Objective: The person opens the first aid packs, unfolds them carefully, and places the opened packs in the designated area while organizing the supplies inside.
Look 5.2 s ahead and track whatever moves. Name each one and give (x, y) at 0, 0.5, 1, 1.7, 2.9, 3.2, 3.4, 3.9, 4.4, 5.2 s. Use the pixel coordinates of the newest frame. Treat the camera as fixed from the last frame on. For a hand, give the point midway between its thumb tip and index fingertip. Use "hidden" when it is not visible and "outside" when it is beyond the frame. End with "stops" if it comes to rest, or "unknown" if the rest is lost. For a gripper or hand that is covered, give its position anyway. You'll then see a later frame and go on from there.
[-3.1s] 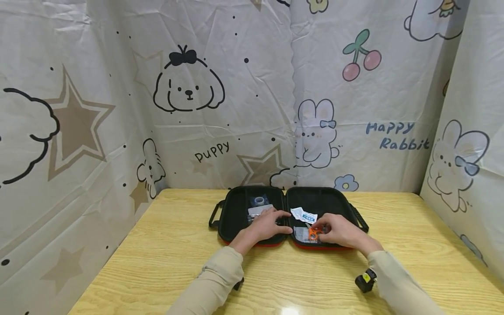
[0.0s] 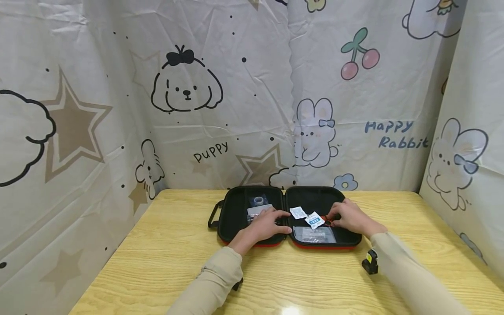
small orange-handled scissors: (326, 220) (323, 218) (316, 218) stops
white wipe packet with blue print: (314, 220) (314, 220) (314, 220) (312, 221) (329, 213) (335, 210) (335, 210) (332, 210) (318, 210) (307, 208)
right hand: (327, 221) (325, 218) (325, 213) (311, 215) (324, 213) (330, 211) (330, 210) (328, 212) (322, 207) (316, 198)

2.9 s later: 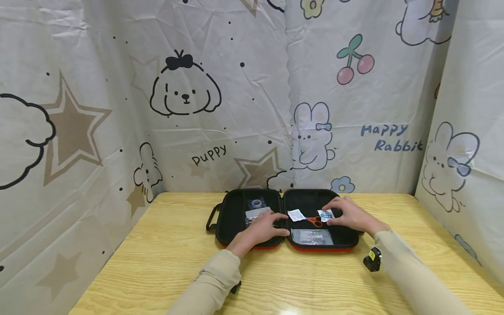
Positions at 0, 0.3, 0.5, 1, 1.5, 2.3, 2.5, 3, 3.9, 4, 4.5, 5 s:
white wipe packet with blue print: (326, 215) (332, 212) (332, 212) (329, 212) (315, 212) (304, 210) stops
plain white wipe packet: (296, 215) (296, 215) (296, 215) (296, 215) (296, 215) (296, 215) (296, 215) (296, 215) (301, 211) (304, 210) (325, 206) (331, 210)
right hand: (322, 215) (327, 213) (327, 212) (326, 214) (319, 209) (314, 200) (315, 201) (301, 205) (301, 210) (304, 209) (323, 205) (329, 210)

